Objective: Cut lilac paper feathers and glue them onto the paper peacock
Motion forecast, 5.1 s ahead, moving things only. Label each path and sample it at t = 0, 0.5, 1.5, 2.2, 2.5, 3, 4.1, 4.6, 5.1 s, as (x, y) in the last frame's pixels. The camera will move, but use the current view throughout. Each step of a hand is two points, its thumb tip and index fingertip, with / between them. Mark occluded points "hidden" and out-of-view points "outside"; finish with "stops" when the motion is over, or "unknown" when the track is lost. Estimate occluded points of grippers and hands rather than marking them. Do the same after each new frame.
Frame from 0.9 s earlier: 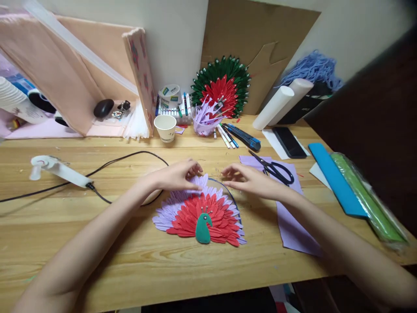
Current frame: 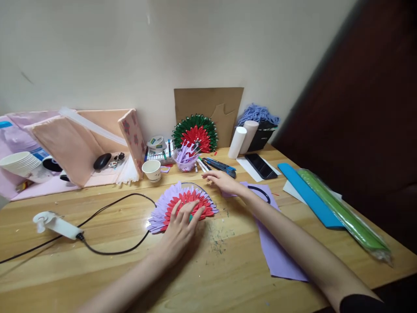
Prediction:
black scissors: (253, 190) (243, 190) (254, 189) (253, 188) (257, 185) (235, 205) stops
short lilac paper strip: (241, 186) (232, 188) (231, 181) (234, 186) (219, 176) (210, 165) (211, 169) stops
left hand: (189, 225)/(205, 210) (230, 189)/(228, 185) (240, 181)/(231, 174) (241, 187)/(238, 184) (233, 174)/(227, 176) (221, 162)/(217, 165) (224, 165)/(219, 170) (228, 168)/(224, 170) (226, 169)/(222, 170)
right hand: (208, 177)/(202, 178) (255, 198)/(253, 193) (242, 190)/(250, 190) (244, 193)/(243, 185) (255, 181)/(250, 188) (252, 196)/(225, 213) (242, 203)/(234, 212) (252, 199)/(232, 215) (242, 205)/(234, 212)

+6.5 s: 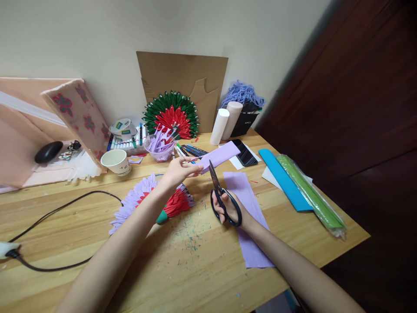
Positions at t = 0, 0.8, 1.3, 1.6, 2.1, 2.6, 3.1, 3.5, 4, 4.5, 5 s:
short lilac paper strip: (218, 156) (222, 172) (216, 176) (215, 181) (214, 182) (211, 181) (206, 175) (208, 173) (209, 176) (212, 172) (212, 176)
right hand: (224, 193)/(214, 202) (230, 195)/(212, 205) (219, 198)/(213, 206) (226, 199)/(210, 208) (227, 201)/(209, 209) (212, 200)/(212, 207) (217, 198)/(213, 204) (228, 195)/(211, 204) (219, 195)/(212, 202) (217, 196)/(213, 202) (231, 196)/(211, 208)

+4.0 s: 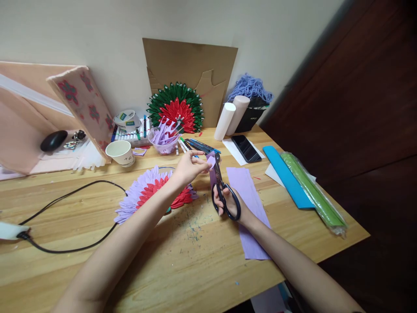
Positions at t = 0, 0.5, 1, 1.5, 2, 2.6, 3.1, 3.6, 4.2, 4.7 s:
black scissors: (220, 185) (220, 185) (220, 185) (219, 188) (217, 190) (216, 191) (230, 177) stops
small lilac paper feather piece: hidden hidden hidden (203, 160) (203, 163) (202, 162) (205, 162) (212, 158) (201, 163) (205, 150)
left hand: (212, 164)/(206, 154) (207, 159)/(202, 152) (207, 165)/(205, 156) (205, 165)/(204, 157) (204, 161)/(201, 153) (204, 160)/(201, 150) (208, 162)/(207, 161) (214, 162)/(212, 164) (203, 157)/(200, 162) (204, 147)/(206, 146)
right hand: (223, 188)/(215, 195) (221, 188)/(216, 195) (235, 189)/(214, 201) (228, 193)/(214, 201) (217, 198)/(213, 201) (214, 198)/(213, 203) (230, 183)/(236, 185) (218, 161)/(211, 160) (211, 157)/(206, 156) (208, 153)/(210, 148)

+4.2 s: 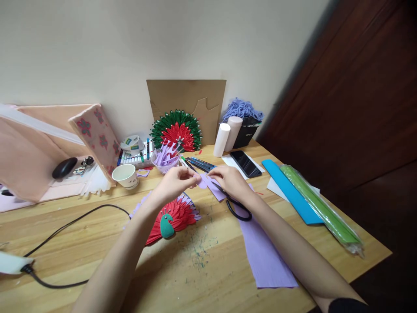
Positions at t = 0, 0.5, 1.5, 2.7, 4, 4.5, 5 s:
small lilac paper feather piece: (202, 183) (204, 173) (211, 169) (212, 172) (212, 174) (217, 173) (216, 172)
left hand: (203, 178)/(201, 182) (204, 170)/(206, 168) (210, 175)/(212, 172) (209, 175)/(210, 170) (216, 178)/(210, 173) (215, 180)/(218, 175) (216, 179)/(216, 174)
right hand: (212, 176)/(207, 175) (207, 175)/(209, 170) (215, 175)/(215, 172) (216, 174)/(222, 170) (215, 175)/(218, 170) (219, 171)/(221, 170) (219, 171)/(221, 168)

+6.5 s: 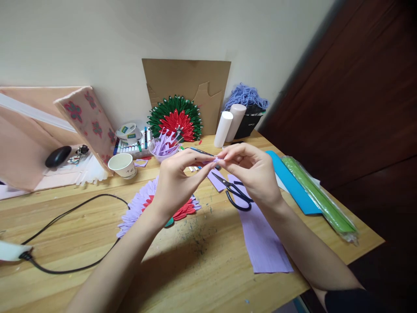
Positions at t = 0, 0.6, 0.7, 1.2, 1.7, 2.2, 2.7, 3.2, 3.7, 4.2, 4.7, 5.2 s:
left hand: (217, 166)/(219, 161) (215, 169)/(219, 169) (214, 170)/(218, 170) (216, 169)/(220, 165) (219, 167)/(217, 161) (216, 166)/(214, 161) (216, 166)/(209, 154) (216, 168)/(222, 165) (216, 167)/(218, 160) stops
right hand: (221, 163)/(225, 162) (219, 169)/(224, 167) (219, 170)/(226, 168) (222, 167)/(229, 165) (224, 168)/(226, 171) (222, 164)/(231, 157) (219, 165)/(236, 160) (218, 163)/(229, 160) (218, 166)/(218, 161) (223, 168)/(218, 164) stops

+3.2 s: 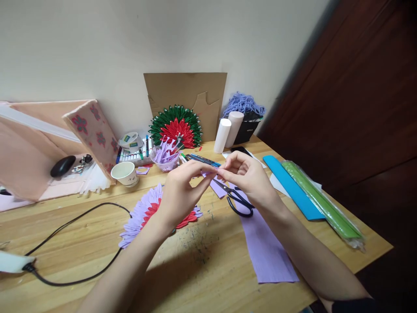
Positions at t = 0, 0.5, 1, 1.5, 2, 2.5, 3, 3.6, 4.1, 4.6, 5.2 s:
left hand: (215, 176)/(221, 173) (215, 175)/(217, 169) (216, 173)/(214, 168) (218, 177)/(216, 170) (217, 177)/(217, 170) (212, 175)/(218, 173) (209, 177)/(211, 178) (215, 177)/(216, 176) (220, 173)/(219, 182) (215, 172)/(218, 176) (217, 179)/(221, 177)
right hand: (217, 171)/(227, 168) (217, 174)/(217, 169) (221, 176)/(217, 173) (218, 175)/(219, 172) (221, 175)/(219, 172) (221, 176)/(218, 171) (222, 177)/(220, 180) (220, 176)/(221, 175) (220, 178)/(217, 179) (221, 177)/(219, 177) (221, 178)/(223, 177)

